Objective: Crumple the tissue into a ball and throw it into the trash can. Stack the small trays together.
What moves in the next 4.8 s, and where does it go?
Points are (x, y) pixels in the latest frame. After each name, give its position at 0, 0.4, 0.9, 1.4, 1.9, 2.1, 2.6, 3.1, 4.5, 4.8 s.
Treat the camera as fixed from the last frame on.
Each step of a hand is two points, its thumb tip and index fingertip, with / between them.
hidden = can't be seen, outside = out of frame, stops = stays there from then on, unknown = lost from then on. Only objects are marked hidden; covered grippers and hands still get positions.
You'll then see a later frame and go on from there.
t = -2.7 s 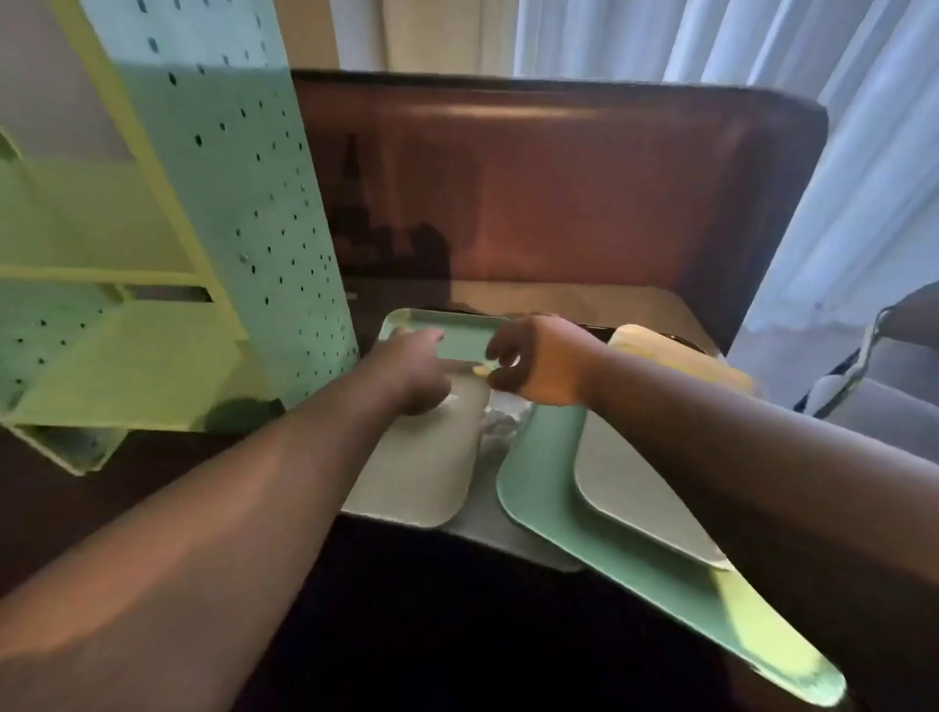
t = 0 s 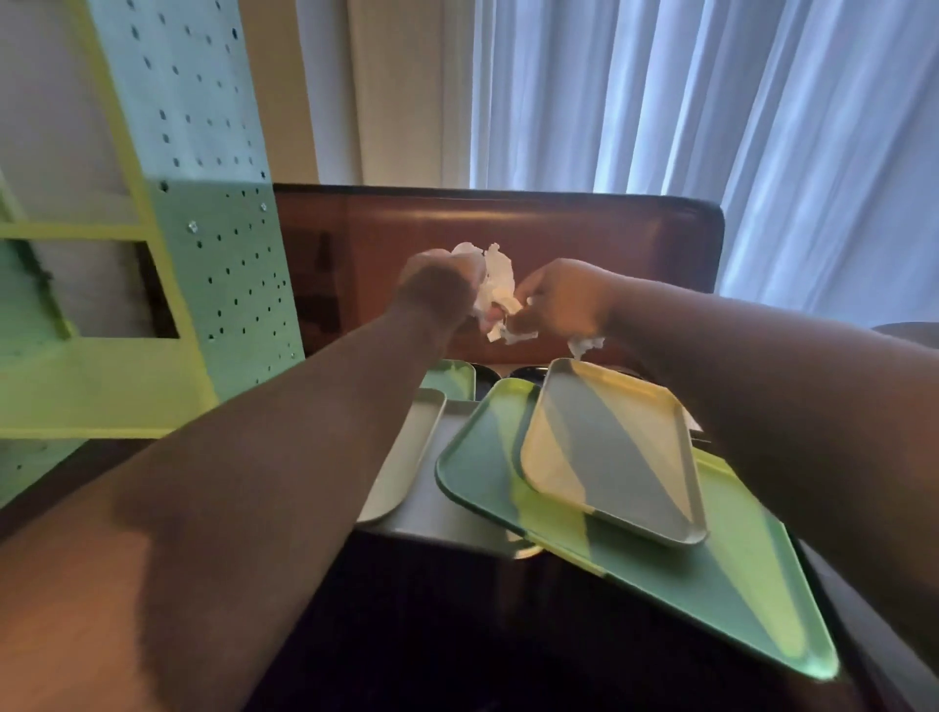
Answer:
white tissue: (499, 294) (603, 283) outside outside outside outside outside outside hidden hidden
small beige tray: (612, 448) (612, 448) (612, 448) (612, 448) (612, 448) (612, 448) (612, 448) (612, 448) (594, 400) (444, 377)
left hand: (476, 270)/(485, 279) (535, 306)/(560, 297) (916, 479)/outside outside outside outside outside outside (510, 380)/(507, 355) (318, 398)/(333, 372)
right hand: (516, 322)/(525, 331) (665, 224)/(645, 284) outside outside outside outside outside outside (666, 473)/(656, 475) (512, 411)/(503, 416)

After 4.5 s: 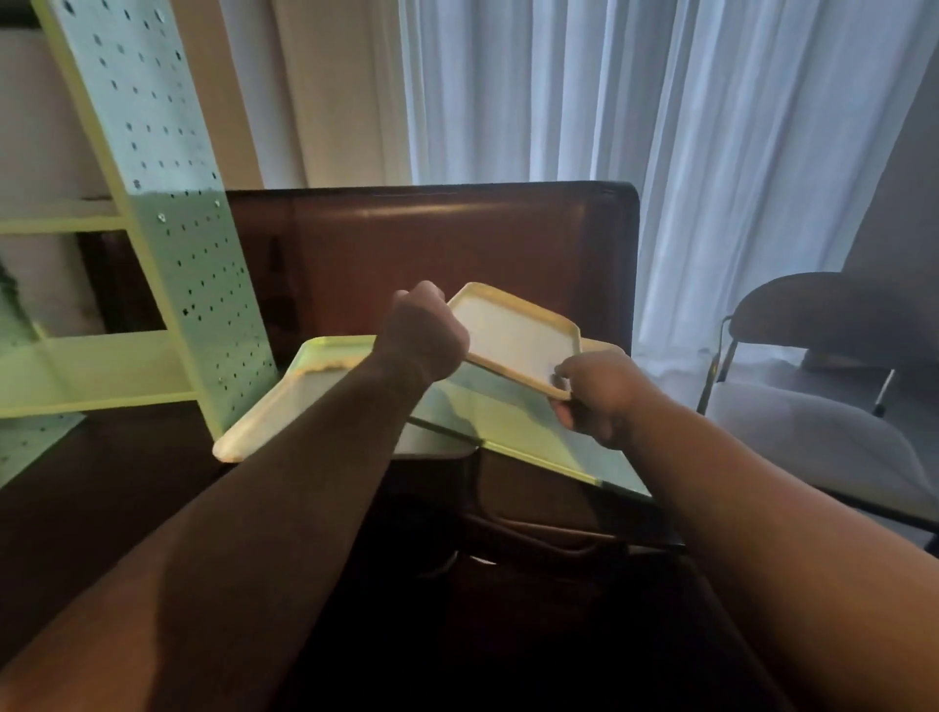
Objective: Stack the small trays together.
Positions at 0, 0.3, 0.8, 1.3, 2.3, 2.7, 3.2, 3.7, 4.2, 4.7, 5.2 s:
small beige tray: (512, 339) (391, 331) (366, 325) (324, 361) (307, 405) (297, 406) (319, 372) (493, 364) (540, 379) (546, 388) (552, 384)
small beige tray: (279, 411) (279, 411) (279, 411) (279, 411) (260, 455) (251, 458) (298, 467) (504, 459) (582, 473) (586, 493) (593, 487)
left hand: (437, 323)/(436, 306) (282, 351)/(293, 332) (279, 360)/(303, 364) (219, 375)/(221, 388) (218, 444)/(232, 443) (207, 441)/(224, 430) (244, 439)/(241, 416) (425, 387)/(420, 386) (467, 369)/(484, 375) (472, 395)/(482, 402) (496, 418)/(485, 416)
right hand: (564, 382)/(555, 384) (437, 341)/(432, 346) (420, 348)/(399, 351) (363, 353)/(368, 365) (307, 450)/(306, 451) (310, 433)/(327, 439) (376, 414)/(378, 441) (564, 392)/(558, 399) (610, 396)/(604, 403) (607, 414)/(604, 414) (617, 376)/(625, 400)

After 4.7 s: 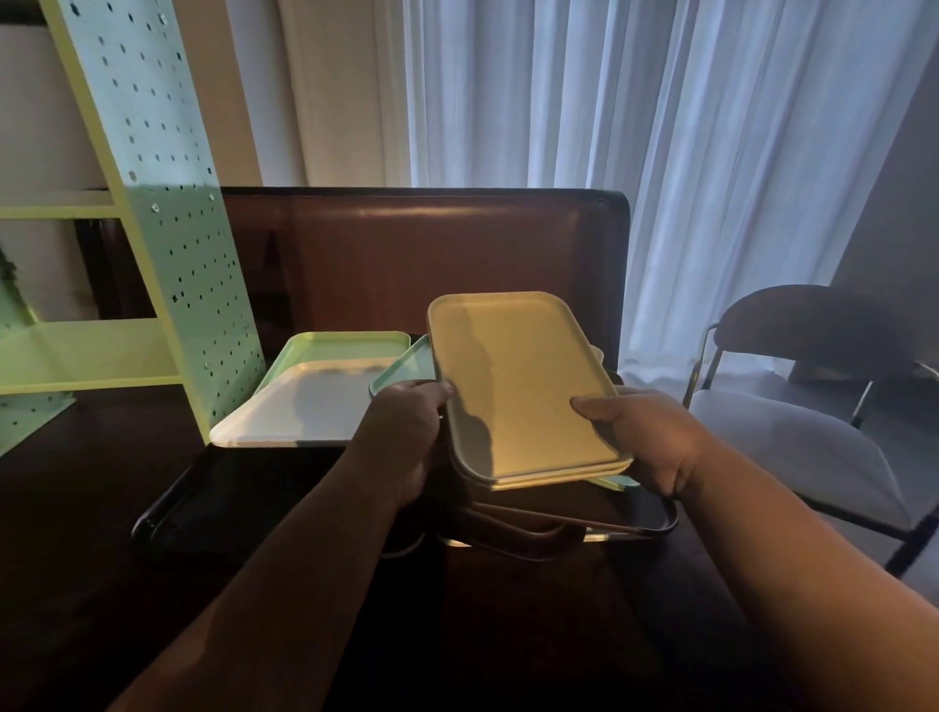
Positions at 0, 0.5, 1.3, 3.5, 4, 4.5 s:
small beige tray: (521, 385) (526, 381) (530, 405) (593, 431) (491, 371) (402, 343)
small beige tray: (546, 480) (553, 475) (554, 468) (587, 499) (493, 458) (403, 400)
green tray: (408, 370) (408, 370) (408, 370) (560, 430) (452, 375) (365, 377)
dark brown tray: (580, 504) (580, 504) (580, 504) (590, 525) (461, 479) (424, 391)
left hand: (444, 386)/(455, 394) (466, 407)/(457, 407) (463, 442)/(478, 452) (511, 431)/(514, 432) (376, 389)/(384, 377) (336, 410)/(343, 415)
right hand: (572, 408)/(570, 408) (583, 373)/(589, 396) (571, 374)/(576, 392) (659, 452)/(653, 467) (553, 374)/(545, 381) (424, 311)/(424, 312)

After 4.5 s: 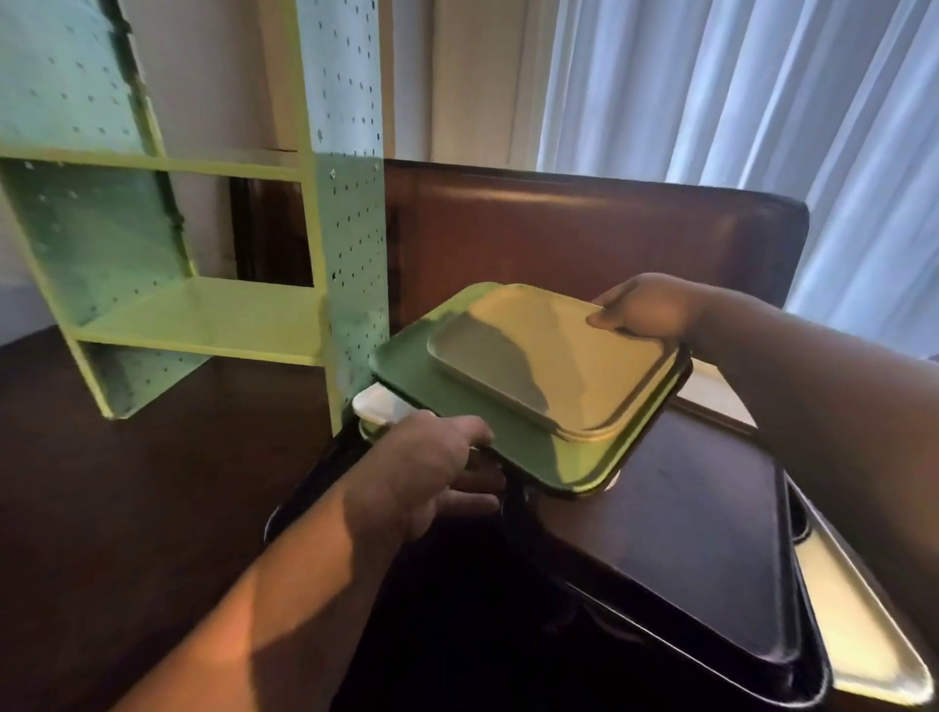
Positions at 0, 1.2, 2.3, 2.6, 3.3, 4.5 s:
small beige tray: (555, 357) (618, 351) (723, 480) (716, 480) (721, 446) (761, 492)
small beige tray: (565, 435) (631, 432) (711, 569) (704, 568) (702, 573) hidden
green tray: (506, 389) (570, 375) (691, 473) (685, 475) (703, 429) (808, 302)
dark brown tray: (631, 448) (599, 460) (697, 595) (689, 591) (687, 594) hidden
white tray: (381, 405) (611, 480) (742, 631) (731, 626) (755, 650) hidden
dark brown tray: (675, 529) (675, 529) (675, 529) (675, 622) (679, 604) hidden
left hand: (492, 434)/(501, 444) (510, 373)/(531, 392) (608, 436)/(590, 443) (609, 432)/(588, 440) (636, 440)/(576, 398) (665, 456)/(604, 365)
right hand: (590, 324)/(586, 325) (673, 357)/(677, 382) (777, 513)/(802, 547) (778, 516)/(790, 537) (812, 487)/(811, 443) (935, 460)/(898, 434)

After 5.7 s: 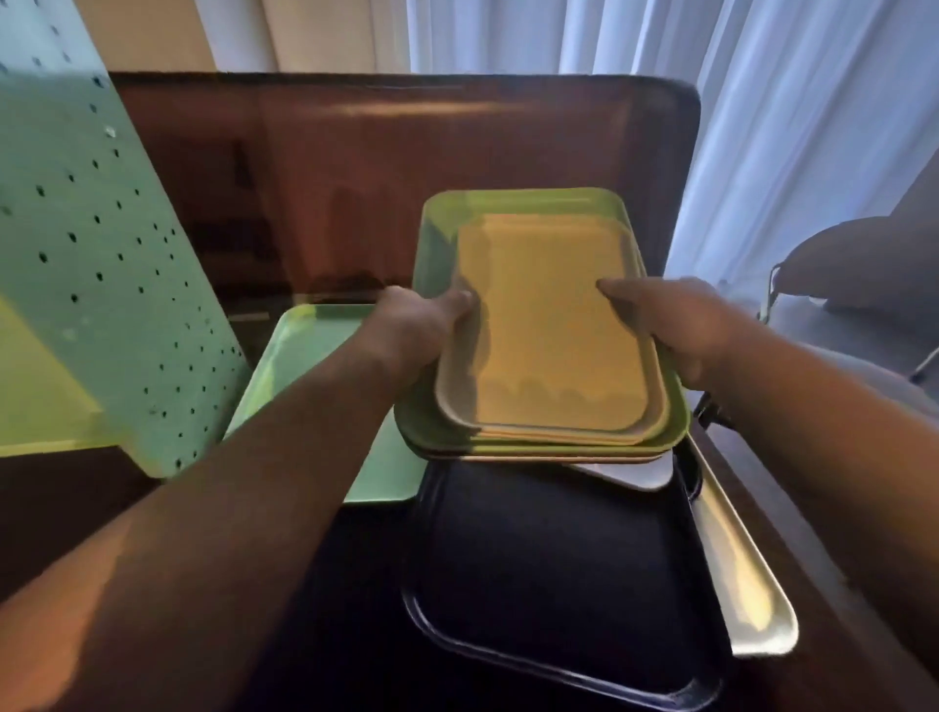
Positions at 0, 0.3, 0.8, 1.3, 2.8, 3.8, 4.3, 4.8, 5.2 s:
small beige tray: (547, 326) (600, 354) (609, 387) (599, 367) (347, 389) (496, 328) (668, 339) (647, 387) (654, 386)
green tray: (536, 316) (586, 342) (595, 372) (585, 351) (339, 374) (479, 294) (659, 266) (647, 324) (659, 330)
dark brown tray: hidden hidden hidden hidden hidden hidden (657, 232) (645, 298) (657, 309)
white tray: hidden hidden hidden hidden hidden hidden (656, 222) (644, 287) (656, 295)
dark brown tray: hidden hidden hidden hidden hidden hidden (639, 250) (629, 304) (638, 316)
white tray: (628, 470) hidden hidden hidden hidden hidden (664, 173) (650, 239) (662, 247)
green tray: (315, 374) (315, 374) (315, 374) (315, 374) hidden hidden (648, 203) (636, 258) (646, 267)
left hand: (472, 288)/(454, 319) (538, 309)/(494, 326) (565, 333)/(513, 351) (549, 314)/(486, 324) (290, 364)/(235, 381) (415, 294)/(389, 292) (571, 352)/(547, 239) (564, 380)/(504, 284) (569, 379)/(504, 274)
right hand: (597, 284)/(602, 309) (651, 300)/(661, 334) (660, 361)/(665, 379) (658, 336)/(663, 344) (387, 353)/(412, 360) (566, 295)/(555, 281) (745, 348)/(720, 327) (726, 407)/(711, 360) (730, 415)/(718, 363)

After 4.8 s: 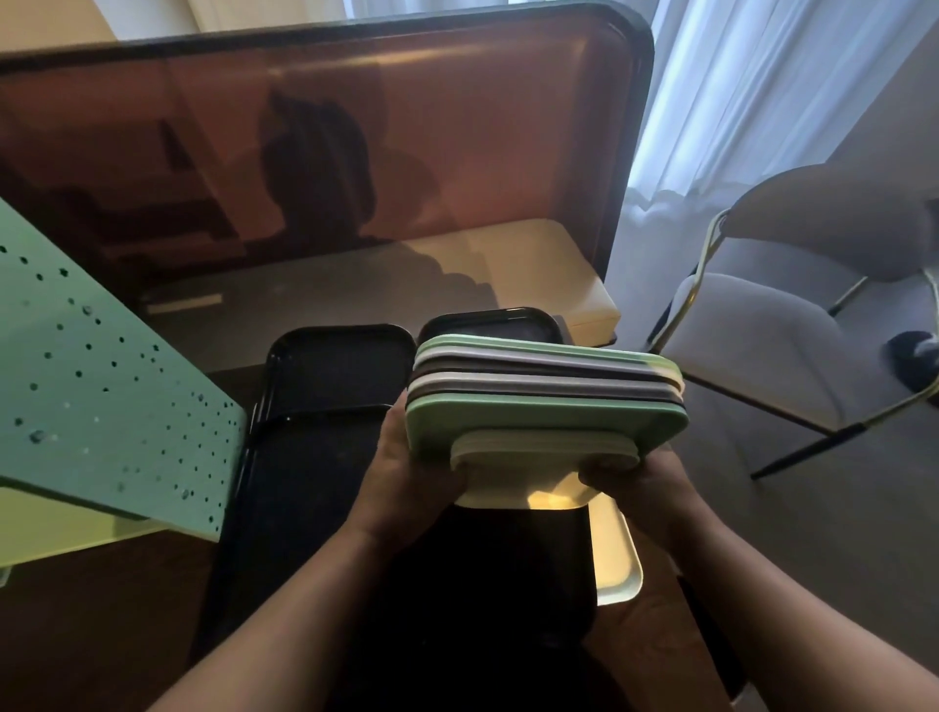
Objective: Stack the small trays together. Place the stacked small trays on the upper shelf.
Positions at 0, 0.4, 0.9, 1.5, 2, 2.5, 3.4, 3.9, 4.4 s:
small beige tray: (536, 468) (537, 475) (531, 476) (524, 451) (446, 363) (232, 76) hidden hidden outside
green tray: (540, 415) (544, 429) (539, 425) (531, 378) (462, 350) (239, 143) hidden hidden outside
dark brown tray: (540, 393) (544, 411) (540, 402) (533, 330) (483, 335) (256, 356) hidden hidden outside
white tray: (540, 383) (544, 399) (540, 391) (533, 322) (483, 334) (266, 389) hidden hidden outside
dark brown tray: (540, 368) (544, 384) (540, 379) (533, 314) (484, 333) (275, 415) hidden hidden outside
white tray: (540, 357) (544, 372) (540, 367) (533, 308) (484, 333) (281, 436) hidden hidden outside
green tray: (540, 345) (545, 360) (542, 357) (535, 302) (484, 328) (366, 388) hidden outside outside
left hand: (476, 472)/(432, 391) (477, 479)/(428, 399) (476, 476)/(441, 407) (449, 443)/(437, 369) (394, 250)/(398, 295) outside/(181, 108) unknown
right hand: (592, 473)/(586, 436) (593, 480)/(586, 447) (593, 477)/(588, 440) (582, 445)/(592, 379) (552, 333)/(541, 329) (527, 91)/(501, 134) unknown

